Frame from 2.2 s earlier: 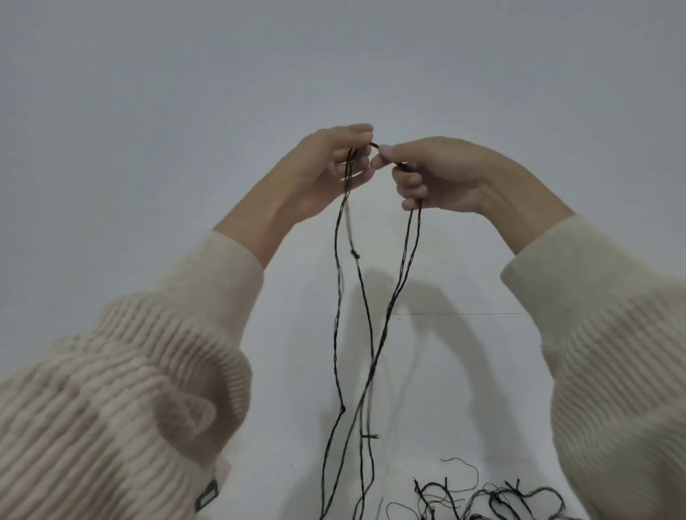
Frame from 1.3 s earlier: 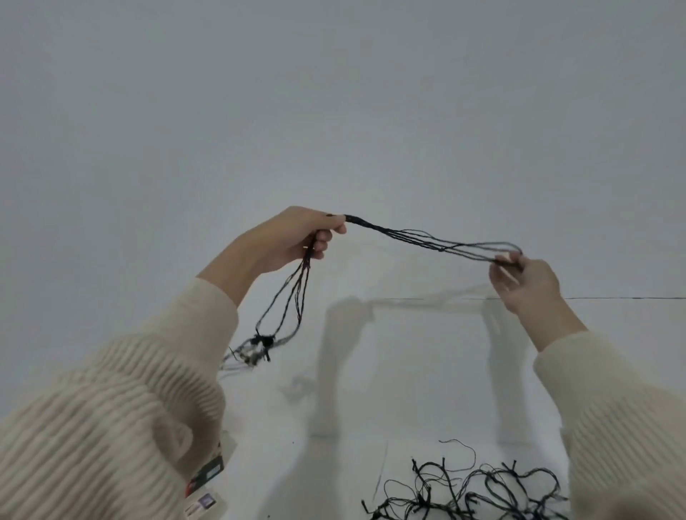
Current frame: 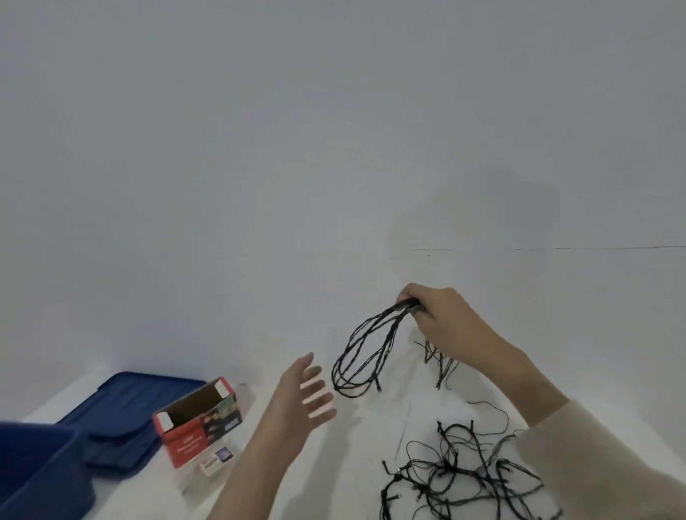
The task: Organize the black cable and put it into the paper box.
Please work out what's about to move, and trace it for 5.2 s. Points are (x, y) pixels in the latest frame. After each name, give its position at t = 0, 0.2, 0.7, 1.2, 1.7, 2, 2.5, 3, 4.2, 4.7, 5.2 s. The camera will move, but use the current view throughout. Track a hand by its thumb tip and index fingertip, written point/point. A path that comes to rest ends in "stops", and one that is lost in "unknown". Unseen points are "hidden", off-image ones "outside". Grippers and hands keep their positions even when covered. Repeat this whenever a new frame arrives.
thin black cable: (394, 319) (382, 372) (363, 429) (337, 417) (262, 422) (203, 379) (277, 401) (382, 425) hidden (348, 424) (348, 424)
black string-light cable: (461, 474) (461, 474) (461, 474) (461, 474) (461, 474) (461, 474) (461, 474) (461, 474) (461, 474) (491, 509) (512, 445)
red paper box: (198, 421) (198, 421) (198, 421) (198, 421) (198, 421) (198, 421) (263, 403) (358, 424) (349, 413) (348, 425) (348, 425)
left hand: (321, 357)/(330, 368) (372, 317)/(339, 295) (403, 410)/(404, 412) (354, 402)/(340, 429) (246, 374)/(247, 397) (213, 378)/(205, 385) (279, 403)/(285, 404) (385, 433)/(390, 434) (355, 430)/(353, 420) (480, 467)/(474, 417) (386, 192)/(396, 206)
right hand: (415, 303)/(396, 304) (382, 327)/(373, 342) (373, 366)/(370, 382) (361, 404)/(358, 401) (288, 433)/(278, 423) (301, 446)/(284, 440) (332, 429)/(319, 427) (388, 421)/(370, 406) (451, 458)/(442, 429) (474, 444)/(463, 443) (489, 242)/(491, 254)

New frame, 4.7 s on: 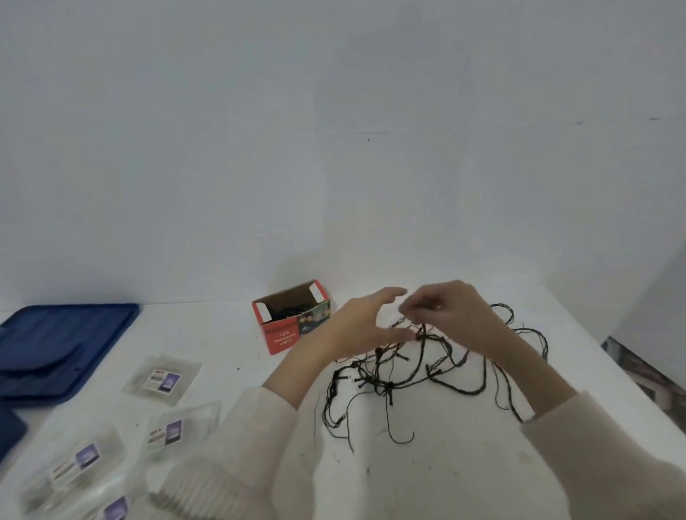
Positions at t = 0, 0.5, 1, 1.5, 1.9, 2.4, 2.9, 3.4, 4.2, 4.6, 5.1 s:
black string-light cable: (423, 359) (452, 282) (437, 263) (509, 202) (456, 269) (404, 254) (443, 91) outside outside outside (410, 28)
left hand: (415, 331)/(411, 292) (307, 9)/(321, 27) outside (318, 39)/(315, 40) (438, 174)/(436, 199) outside outside/(359, 39) (333, 68)/(323, 98) (312, 42)/(319, 75) outside outside
right hand: (410, 314)/(401, 314) (432, 80)/(433, 101) (495, 52)/(543, 58) outside outside outside/(403, 16) (473, 24)/(480, 54) outside outside outside outside

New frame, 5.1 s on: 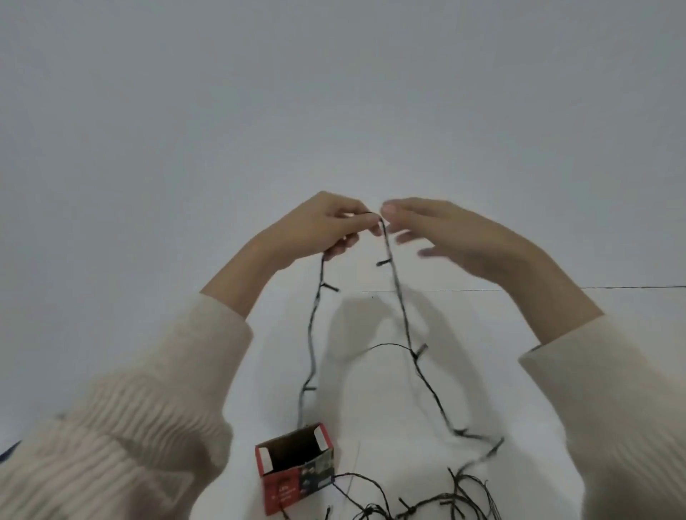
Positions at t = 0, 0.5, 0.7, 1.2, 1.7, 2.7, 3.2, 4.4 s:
black string-light cable: (391, 273) (384, 270) (397, 273) (381, 297) (382, 226) (384, 317) (430, 347) outside
left hand: (378, 213)/(379, 234) (331, 239)/(329, 256) (381, 211)/(374, 231) (346, 246)/(350, 270) (322, 269)/(322, 280) (340, 245)/(345, 270) (349, 294)/(345, 310) outside/(333, 513)
right hand: (379, 213)/(376, 224) (436, 229)/(434, 240) (369, 225)/(362, 236) (401, 259)/(404, 253) (472, 158)/(457, 179) (411, 240)/(411, 245) (425, 239)/(420, 255) (358, 516)/outside

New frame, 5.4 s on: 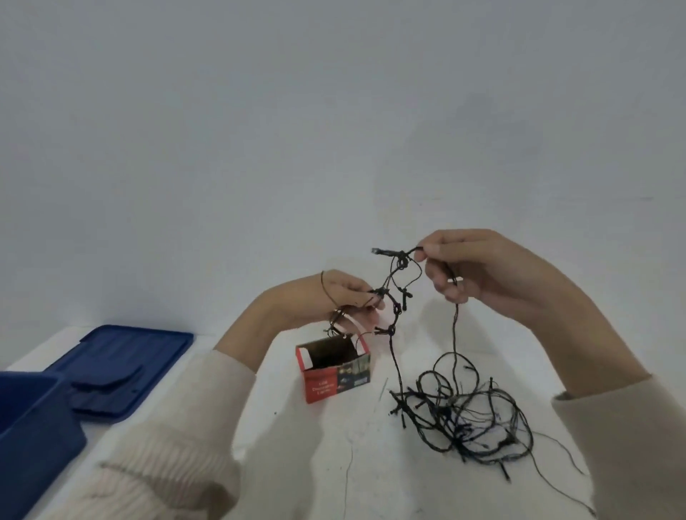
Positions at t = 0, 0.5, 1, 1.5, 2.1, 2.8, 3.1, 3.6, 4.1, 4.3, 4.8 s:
black string-light cable: (434, 391) (451, 385) (449, 300) (476, 188) (487, 228) (451, 88) (450, 209) (397, 186) (374, 118) (384, 87) (387, 200)
left hand: (375, 298)/(382, 312) (436, 246)/(418, 272) (364, 57)/(366, 83) (366, 205)/(351, 223) (454, 34)/(449, 74) (394, 163)/(400, 192) (453, 24)/(434, 48) (453, 114)/(443, 143) (366, 123)/(354, 139) (366, 65)/(359, 83) (406, 112)/(402, 132)
right hand: (421, 255)/(415, 265) (425, 257)/(429, 249) (433, 347)/(442, 366) (449, 36)/(497, 31) (448, 97)/(453, 95) outside outside outside (624, 86)/(646, 54) (556, 174)/(575, 152) (465, 283)/(449, 259)

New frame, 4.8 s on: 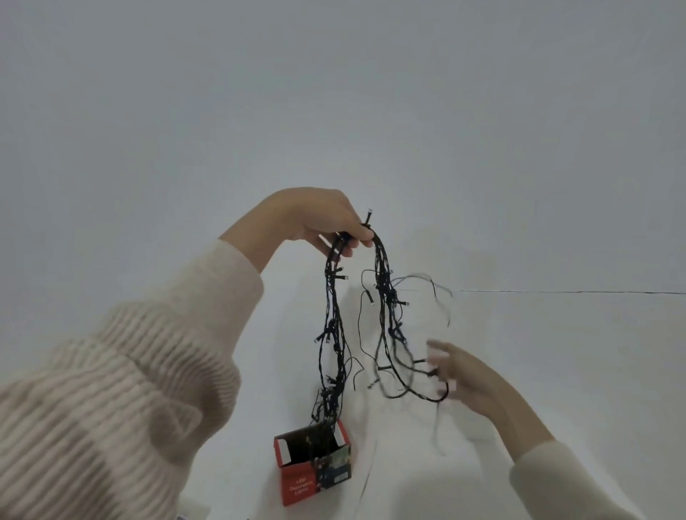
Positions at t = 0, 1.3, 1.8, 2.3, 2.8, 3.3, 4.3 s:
black string-light cable: (359, 300) (383, 356) (380, 438) (350, 405) (327, 411) (300, 383) (352, 476)
red paper box: (313, 462) (313, 462) (313, 462) (313, 462) (313, 462) (310, 449) (338, 475)
left hand: (372, 233)/(370, 247) (286, 372)/(288, 349) (402, 407)/(402, 382) (357, 425)/(342, 436) (326, 379)/(327, 382) (301, 355)/(308, 358) (343, 473)/(342, 478)
right hand: (436, 370)/(421, 346) (387, 332)/(392, 339) (367, 375)/(363, 386) (392, 391)/(383, 399) (318, 416)/(311, 412) (334, 451)/(329, 447) (377, 473)/(359, 489)

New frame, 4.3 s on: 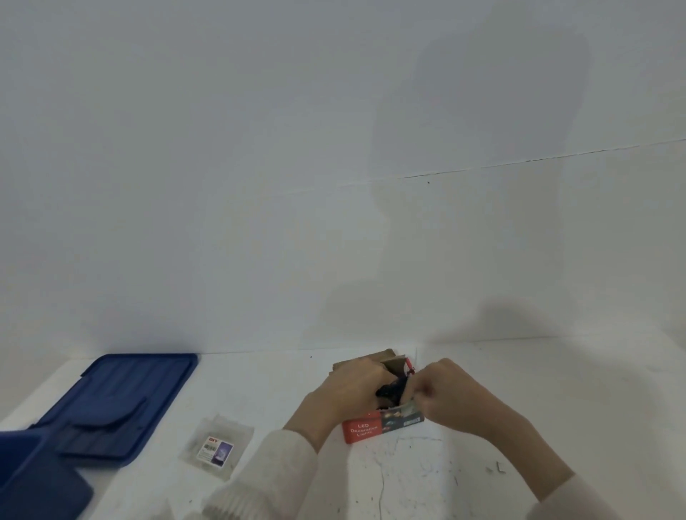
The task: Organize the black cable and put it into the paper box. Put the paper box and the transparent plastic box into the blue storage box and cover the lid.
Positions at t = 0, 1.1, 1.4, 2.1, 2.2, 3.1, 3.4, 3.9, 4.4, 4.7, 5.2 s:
black string-light cable: (393, 389) (394, 414) (402, 409) (409, 410) (409, 410) hidden hidden hidden hidden hidden hidden
red paper box: (381, 405) (396, 417) (406, 415) (409, 414) (408, 403) (405, 413) (372, 400) (270, 389) stops
blue storage box: (38, 477) (38, 477) (38, 477) (38, 477) (38, 477) (38, 477) (38, 477) (38, 477) outside (43, 494) (432, 500)
left hand: (384, 390)/(383, 394) (393, 425)/(395, 418) (424, 446)/(399, 440) (359, 365)/(356, 369) (353, 350)/(347, 349) (383, 430)/(389, 395) (335, 418)/(339, 378) outside outside outside (302, 479)/(295, 395)
right hand: (424, 391)/(404, 407) (404, 388)/(402, 401) (425, 396)/(407, 405) (430, 356)/(427, 348) (421, 349)/(427, 333) (436, 438)/(425, 401) (402, 431)/(391, 400) (110, 460)/(136, 415) outside (143, 515)/(138, 462) (545, 507)/(530, 463)

